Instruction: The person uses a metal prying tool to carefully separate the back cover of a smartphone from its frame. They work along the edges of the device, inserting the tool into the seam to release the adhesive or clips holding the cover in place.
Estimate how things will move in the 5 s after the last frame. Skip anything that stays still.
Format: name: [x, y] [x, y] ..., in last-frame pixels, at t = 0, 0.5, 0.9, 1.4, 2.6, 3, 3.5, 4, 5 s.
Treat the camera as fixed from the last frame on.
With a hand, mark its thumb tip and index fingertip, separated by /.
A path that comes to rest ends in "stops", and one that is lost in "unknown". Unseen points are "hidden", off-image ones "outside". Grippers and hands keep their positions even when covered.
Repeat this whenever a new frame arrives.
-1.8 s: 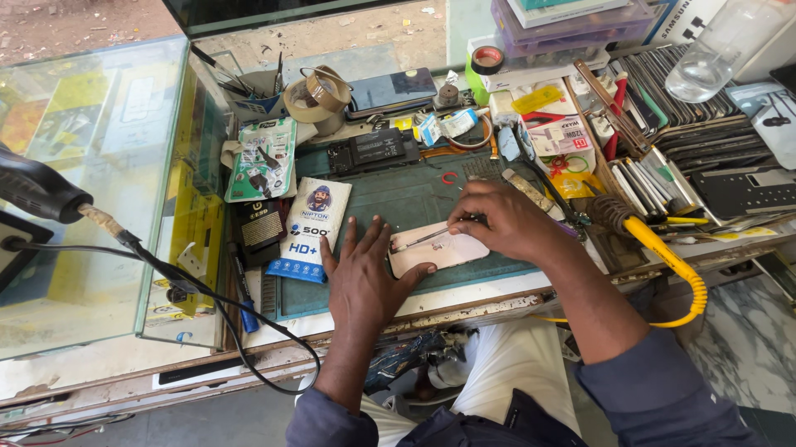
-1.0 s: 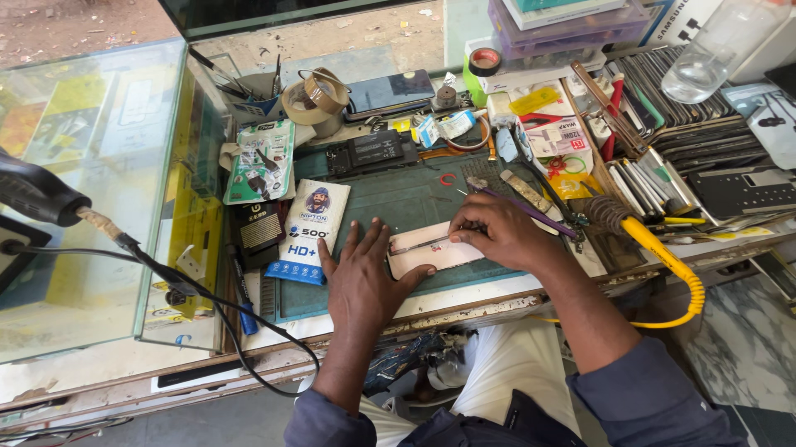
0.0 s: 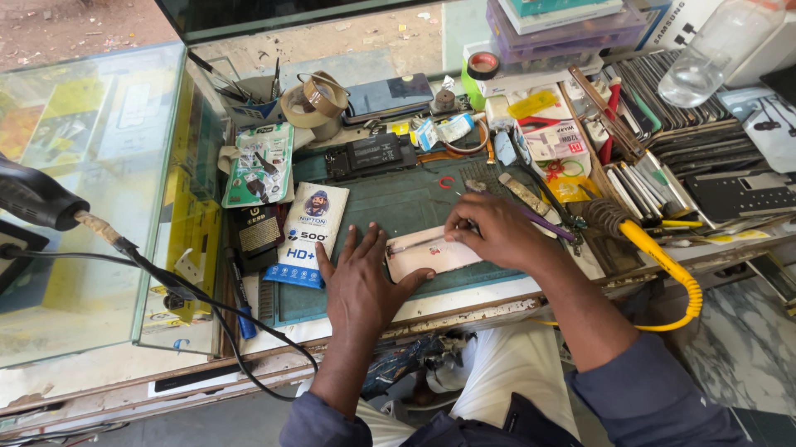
thin metal prying tool: [442, 237] [443, 247] [445, 248] [438, 249] [438, 254] [435, 254] [435, 247] [434, 247] [437, 257]
left hand: [431, 277]/[381, 233] [432, 278]/[381, 232] [434, 277]/[381, 233] [433, 274]/[385, 219] [428, 268]/[402, 211] [338, 265]/[353, 198] [395, 266]/[369, 198] [429, 285]/[377, 196] [437, 282]/[380, 199]
right hand: [448, 239]/[454, 231] [450, 249]/[456, 245] [451, 251]/[460, 248] [446, 261]/[434, 243] [443, 270]/[431, 246] [435, 256]/[441, 255] [444, 247]/[445, 244] [441, 248]/[444, 244] [440, 255]/[444, 254]

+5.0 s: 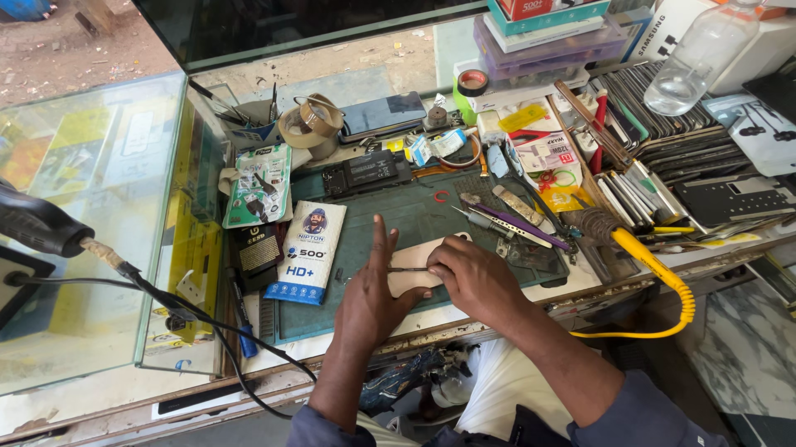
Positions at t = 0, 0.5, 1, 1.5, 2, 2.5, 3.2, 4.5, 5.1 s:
left hand: [430, 295]/[371, 215] [433, 294]/[377, 214] [434, 292]/[385, 214] stops

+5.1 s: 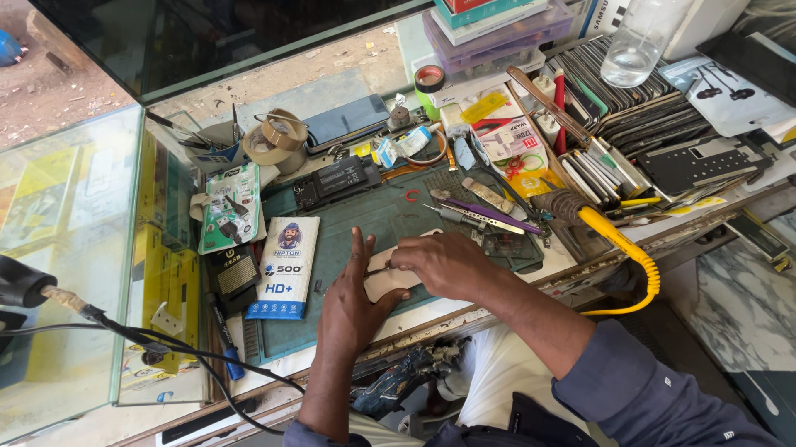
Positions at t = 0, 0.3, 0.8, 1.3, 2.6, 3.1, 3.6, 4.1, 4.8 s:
thin metal prying tool: [393, 266] [393, 266] [393, 265] [392, 265] [392, 265] [393, 266] [390, 270] [390, 274] [424, 245]
left hand: [410, 297]/[349, 226] [409, 298]/[348, 225] [410, 297]/[348, 225] [410, 296]/[349, 224] [409, 298]/[349, 225] [408, 301]/[330, 223] [403, 299]/[324, 226] [401, 301]/[329, 228] [355, 285]/[290, 233]
right hand: [408, 269]/[397, 267] [403, 267]/[398, 266] [408, 270]/[402, 267] [405, 270]/[400, 263] [402, 275]/[399, 263] [403, 271]/[395, 263] [403, 277]/[391, 270] [390, 279]/[390, 275] [421, 253]/[413, 234]

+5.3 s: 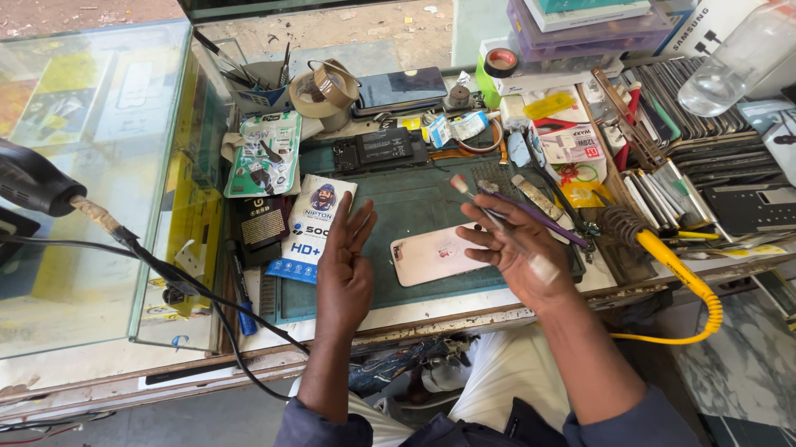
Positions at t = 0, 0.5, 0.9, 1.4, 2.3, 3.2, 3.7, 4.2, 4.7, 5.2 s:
thin metal prying tool: [499, 225] [463, 221] [456, 208] [460, 228] [446, 279] [447, 273] [441, 279] [433, 286] stops
left hand: [358, 265]/[347, 196] [358, 266]/[355, 198] [366, 259]/[358, 198] [429, 280]/[370, 200] [422, 279]/[377, 207] [423, 282]/[374, 207] [412, 276]/[377, 209] stops
right hand: [510, 223]/[482, 199] [449, 225]/[446, 225] [434, 218]/[434, 223] [424, 240]/[428, 234] [419, 271]/[426, 263] [421, 265]/[431, 261] [414, 265]/[423, 262] stops

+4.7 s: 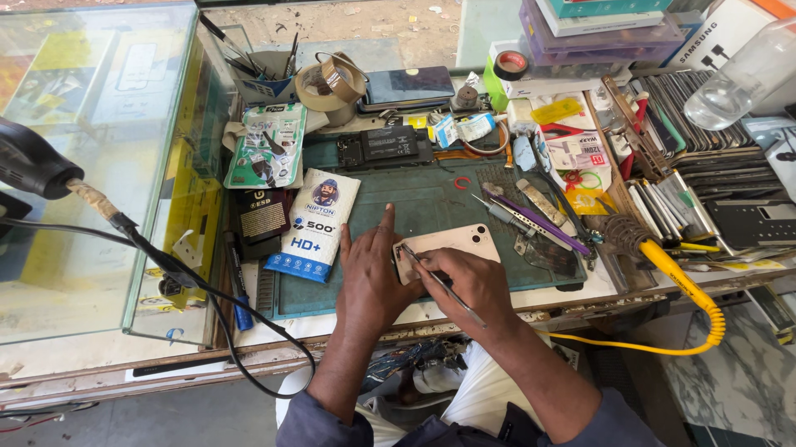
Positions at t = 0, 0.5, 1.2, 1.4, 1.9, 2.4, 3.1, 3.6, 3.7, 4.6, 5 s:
thin metal prying tool: [442, 286] [440, 285] [442, 287] [444, 283] [451, 275] [449, 282] [460, 273] [472, 268] [471, 270] [468, 274] [475, 273]
left hand: [418, 274]/[384, 206] [415, 273]/[386, 206] [422, 276]/[385, 208] [421, 279]/[385, 206] [429, 283]/[384, 205] [428, 283]/[385, 205] [436, 285]/[388, 205] [404, 250]/[401, 243] [407, 248]/[401, 246] [395, 240]/[392, 245] [382, 238]/[380, 242]
right hand: [420, 270]/[425, 263] [420, 269]/[425, 266] [420, 271]/[423, 263] [421, 268]/[428, 263] [425, 263]/[430, 260] [423, 269]/[431, 262] [429, 263]/[436, 258] [442, 256]/[450, 251] [441, 258]/[448, 251] [440, 262]/[444, 255] [447, 260]/[450, 254]

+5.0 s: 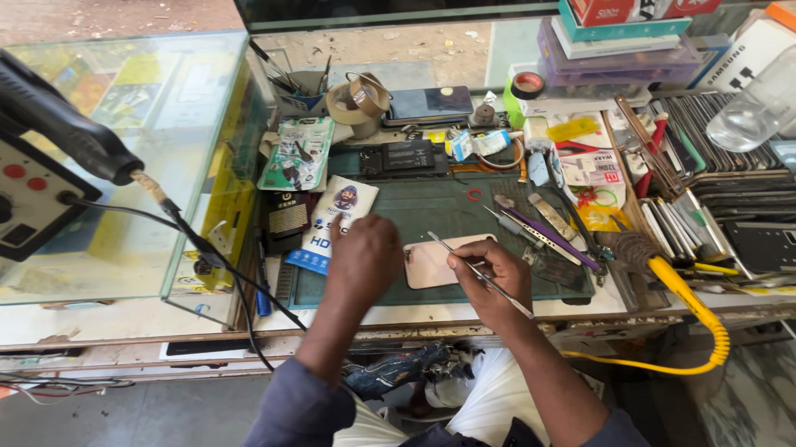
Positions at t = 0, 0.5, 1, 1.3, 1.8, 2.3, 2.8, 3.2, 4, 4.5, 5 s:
thin metal prying tool: [479, 274] [482, 272] [473, 273] [470, 276] [468, 272] [449, 218] [449, 197] [430, 194] [424, 192] [408, 196] [414, 193]
left hand: [394, 238]/[392, 241] [363, 247]/[367, 241] [349, 262]/[373, 237] [413, 284]/[386, 236] [424, 285]/[392, 234] [420, 286]/[395, 240] stops
right hand: [452, 261]/[456, 255] [455, 260]/[458, 253] [448, 260]/[448, 252] [443, 264]/[441, 252] [441, 264]/[442, 253] [454, 213]/[448, 216] [430, 213]/[432, 209] [414, 214]/[420, 210] [411, 210]/[416, 209] [400, 211]/[408, 214] [405, 206]/[409, 212]

